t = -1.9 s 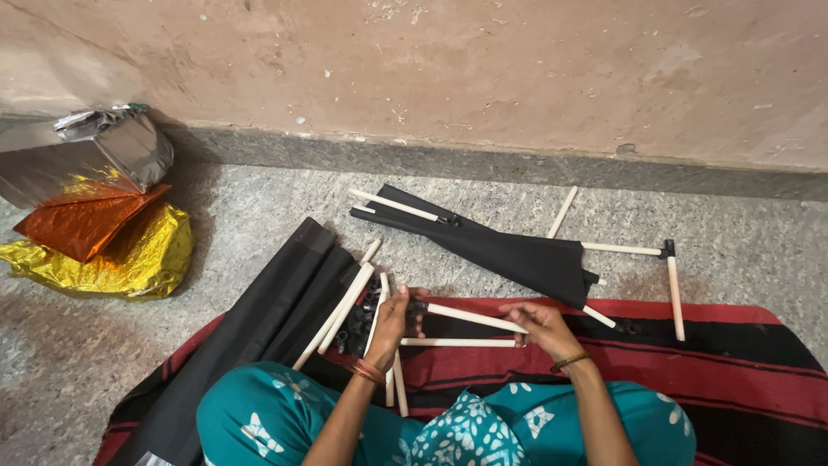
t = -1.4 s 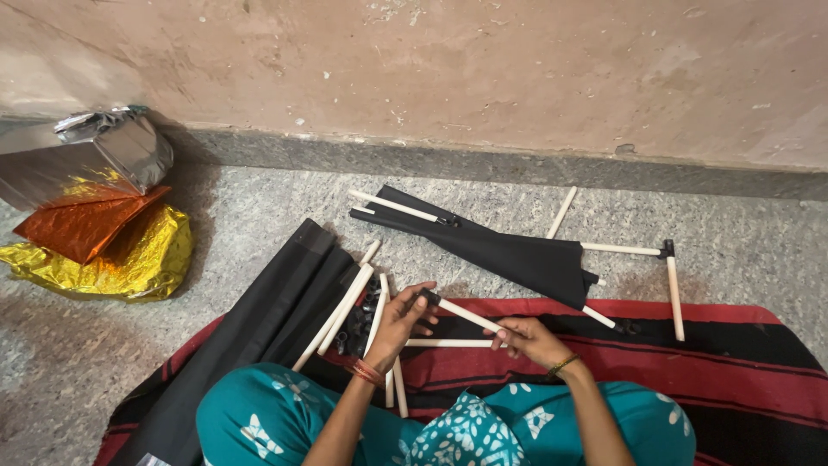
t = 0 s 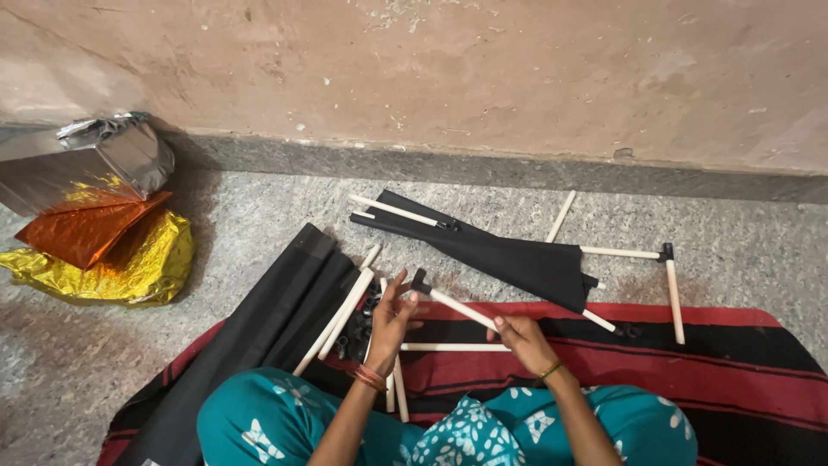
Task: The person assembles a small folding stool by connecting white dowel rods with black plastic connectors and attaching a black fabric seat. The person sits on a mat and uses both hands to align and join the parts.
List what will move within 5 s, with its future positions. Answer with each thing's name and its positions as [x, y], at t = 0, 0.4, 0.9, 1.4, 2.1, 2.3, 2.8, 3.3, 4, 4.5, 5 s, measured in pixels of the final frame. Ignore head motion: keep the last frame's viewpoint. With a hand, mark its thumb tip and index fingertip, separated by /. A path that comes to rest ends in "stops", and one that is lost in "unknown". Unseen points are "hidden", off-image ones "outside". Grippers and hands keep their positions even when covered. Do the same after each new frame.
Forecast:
short white rod: [468, 312] [476, 333] [481, 335] [476, 325] [476, 326] [468, 336] [467, 329] [466, 327] [479, 326] stops
black plastic connector: [420, 283] [433, 300] [436, 306] [427, 303] [434, 294] [428, 298] [421, 299] [422, 293] [430, 320] [428, 328] [434, 303]
left hand: [414, 296]/[403, 272] [434, 309]/[431, 300] [438, 315]/[440, 287] [438, 311]/[424, 292] [433, 307]/[429, 289] [432, 306]/[430, 282] [432, 304]/[417, 291] [426, 299]/[421, 286] [452, 332]/[446, 303] [432, 310]/[428, 320] [445, 321]/[440, 288]
right hand: [497, 317]/[493, 339] [486, 331]/[481, 347] [485, 334]/[488, 359] [471, 332]/[481, 322] [470, 332]/[482, 345] [473, 336]/[486, 359] [466, 336]/[476, 336] [463, 332]/[474, 345] [476, 334]/[492, 331] [482, 329]/[484, 323] [487, 313]/[490, 340]

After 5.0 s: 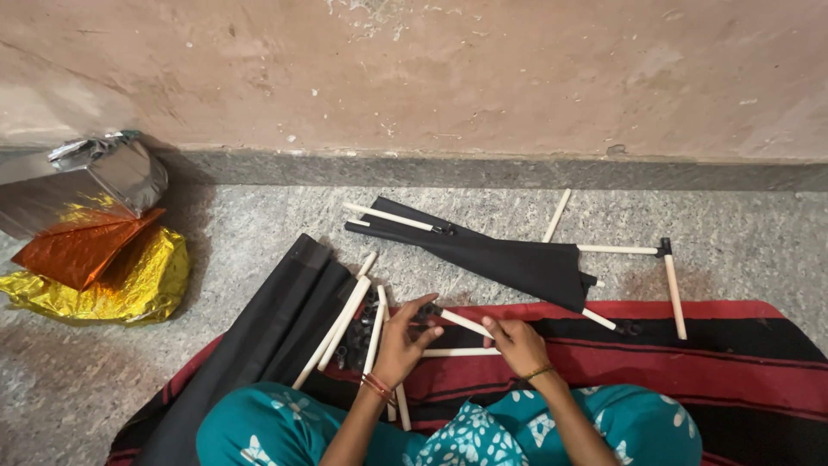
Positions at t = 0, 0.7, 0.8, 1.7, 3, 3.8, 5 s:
short white rod: [476, 329] [480, 327] [478, 332] [481, 316] [448, 372] stops
black plastic connector: [430, 312] [433, 304] [430, 310] [398, 311] hidden hidden hidden
black fabric seat: [486, 258] [486, 258] [486, 258] [486, 258] [454, 268] [464, 268] [378, 264]
short white rod: [675, 296] [675, 296] [675, 296] [675, 296] [682, 318] hidden [639, 378]
black plastic connector: [664, 247] [664, 247] [664, 247] [664, 247] [692, 269] [731, 348] hidden
long white rod: [616, 249] [616, 249] [616, 249] [616, 249] [620, 269] [648, 318] [512, 386]
T-shaped white rod frame with connectors: [556, 217] [556, 217] [556, 217] [556, 217] [538, 229] [539, 238] [478, 263]
white dowel rod: [388, 216] [388, 216] [388, 216] [388, 216] [384, 218] hidden [346, 208]
left hand: [441, 330]/[435, 297] [441, 328]/[428, 292] [436, 325]/[426, 290] [388, 301]/[397, 303] [406, 328]/[403, 323] [408, 327]/[404, 323] [436, 321]/[434, 303]
right hand: [484, 319]/[489, 346] [492, 315]/[500, 346] [488, 319]/[495, 351] [498, 315]/[494, 323] [551, 311]/[548, 306] [609, 293]/[593, 291] [472, 342]/[465, 337]

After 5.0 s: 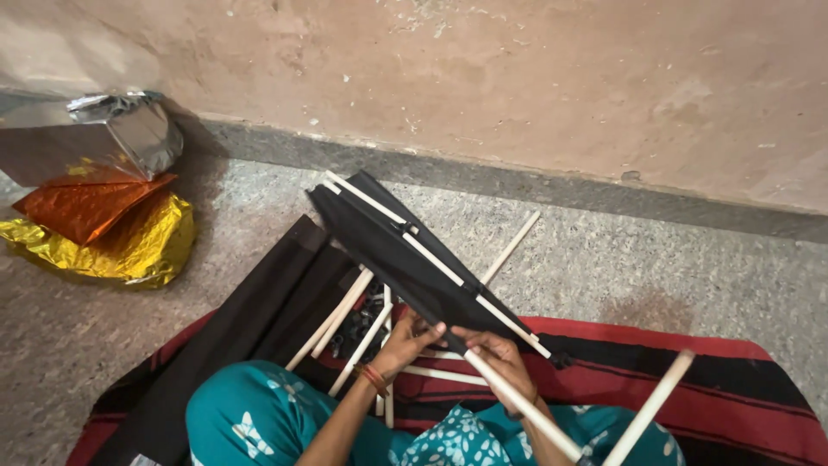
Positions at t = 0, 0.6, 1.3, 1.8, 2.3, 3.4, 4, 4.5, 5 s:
black fabric seat: [395, 259] [360, 249] [367, 241] [348, 250] [344, 251] [366, 253] [350, 249] stops
short white rod: [648, 409] [618, 357] [604, 332] [602, 326] [583, 324] [589, 317] [443, 380] stops
black plastic connector: hidden [586, 422] [558, 380] [560, 382] [552, 382] hidden hidden [517, 377] [545, 345]
long white rod: [517, 400] [504, 367] [498, 337] [493, 347] [489, 347] [473, 341] [455, 340] [466, 347] [486, 321]
T-shaped white rod frame with connectors: [492, 272] [461, 272] [456, 248] [439, 259] stops
white dowel rod: [366, 198] [334, 198] [315, 188] [311, 196] stops
left hand: [444, 323]/[442, 305] [423, 310]/[415, 301] [434, 318]/[387, 276] [438, 331]/[441, 319] [445, 342]/[446, 317] [513, 375]/[523, 353] [423, 336]/[422, 324] [420, 338]/[421, 323] [422, 332]/[419, 314]
right hand: [475, 350]/[469, 343] [561, 337]/[520, 347] [585, 319]/[576, 322] [595, 323]/[576, 332] [590, 326]/[571, 316] [569, 318]/[569, 300] [478, 359]/[469, 343] [508, 369]/[519, 349] [541, 342]/[550, 341]

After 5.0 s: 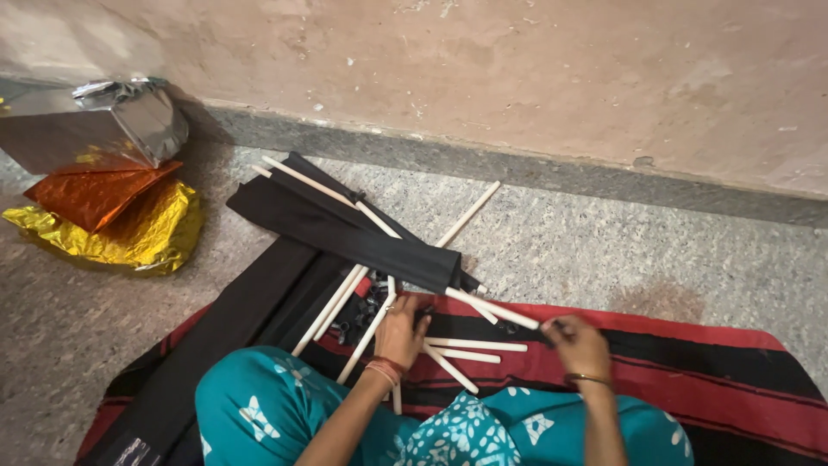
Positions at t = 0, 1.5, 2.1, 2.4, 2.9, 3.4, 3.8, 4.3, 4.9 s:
black fabric seat: [347, 233] [331, 232] [323, 228] [326, 224] [335, 202] [360, 117] [414, 67] [297, 204] [335, 242]
black plastic connector: [549, 330] [627, 328] [595, 345] [611, 343] [641, 341] [675, 353] [673, 356] [629, 341] [580, 334]
long white rod: [489, 307] [517, 304] [485, 311] [502, 306] [536, 279] [595, 264] [598, 269] [516, 305] [505, 318]
left hand: [425, 318]/[421, 300] [409, 289]/[416, 295] [391, 285]/[400, 292] [407, 284]/[414, 294] [421, 294]/[436, 298] [426, 294]/[437, 289] [411, 284]/[421, 280] [380, 268]/[393, 266] [426, 298]/[435, 316]
right hand: [545, 327]/[554, 327] [633, 311]/[624, 314] [581, 348]/[571, 332] [619, 315]/[605, 332] [658, 323]/[653, 341] [700, 334]/[689, 356] [695, 335]/[686, 358] [640, 322]/[637, 344] [585, 309]/[566, 320]

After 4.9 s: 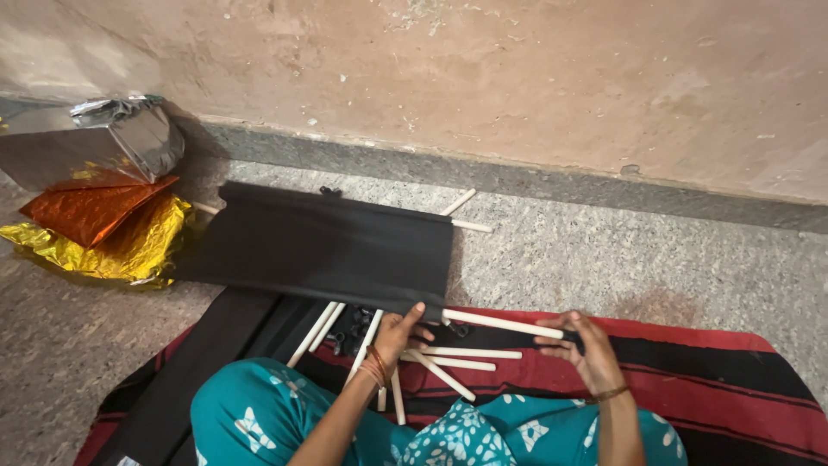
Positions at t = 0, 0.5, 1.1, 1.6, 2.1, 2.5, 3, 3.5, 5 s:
black fabric seat: [330, 252] [345, 260] [352, 260] [355, 259] [352, 257] [343, 255] [341, 253] [347, 254] [337, 251]
black plastic connector: [573, 338] [494, 350] [489, 337] [518, 337] [512, 333] [504, 336] [512, 322] [512, 340] [499, 326]
long white rod: [499, 324] [474, 344] [472, 334] [486, 332] [483, 330] [475, 329] [480, 315] [484, 332] [471, 319]
left hand: [420, 305]/[430, 324] [446, 337]/[448, 366] [438, 322]/[444, 333] [404, 304]/[407, 309] [399, 302]/[390, 311] [393, 301]/[385, 312] [393, 297]/[395, 298] [404, 301]/[402, 306] [390, 298]/[379, 305]
right hand: [577, 313]/[559, 324] [494, 337]/[478, 332] [493, 332]/[484, 328] [524, 327]/[512, 330] [518, 337]/[511, 324] [505, 354]/[504, 323] [515, 332]/[512, 318] [523, 323]/[512, 344] [518, 320]/[496, 338]

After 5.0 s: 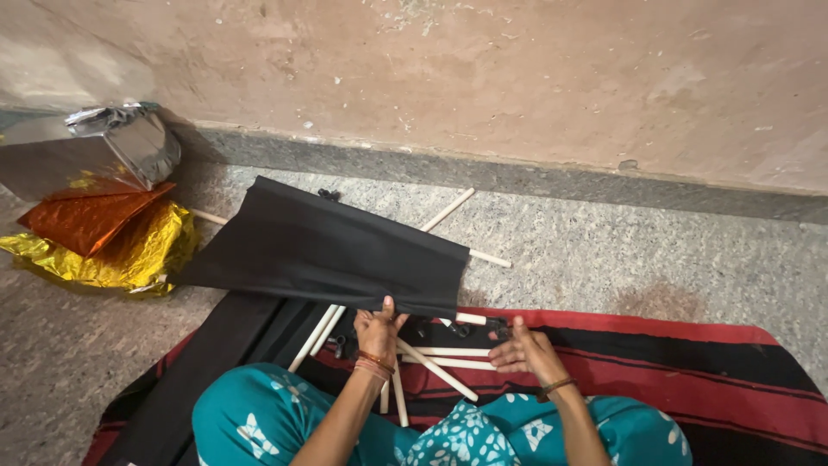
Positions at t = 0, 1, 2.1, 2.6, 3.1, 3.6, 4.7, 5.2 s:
black fabric seat: [334, 252] [335, 255] [337, 256] [335, 258] [336, 258] [334, 264] [305, 321] [298, 318]
black plastic connector: [498, 325] [501, 333] [516, 333] [487, 329] [487, 329] [487, 329] [487, 329] hidden
long white rod: [470, 318] [470, 330] [468, 332] [475, 335] [480, 335] [476, 337] [450, 400] [454, 400]
T-shaped white rod frame with connectors: [439, 216] [439, 216] [439, 216] [439, 216] [439, 216] [439, 216] [439, 216] [384, 253]
left hand: [388, 299]/[378, 306] [391, 302]/[383, 302] [388, 302]/[381, 308] [390, 300]/[392, 306] [399, 304]/[402, 307] [407, 303]/[403, 300] [396, 386]/[362, 363] [418, 325]/[410, 305]
right hand: [517, 318]/[495, 337] [498, 345]/[501, 319] [531, 340]/[515, 328] [507, 300]/[503, 283] [471, 274]/[470, 245] [471, 303]/[464, 287] [430, 388]/[433, 368] [450, 324]/[456, 309]

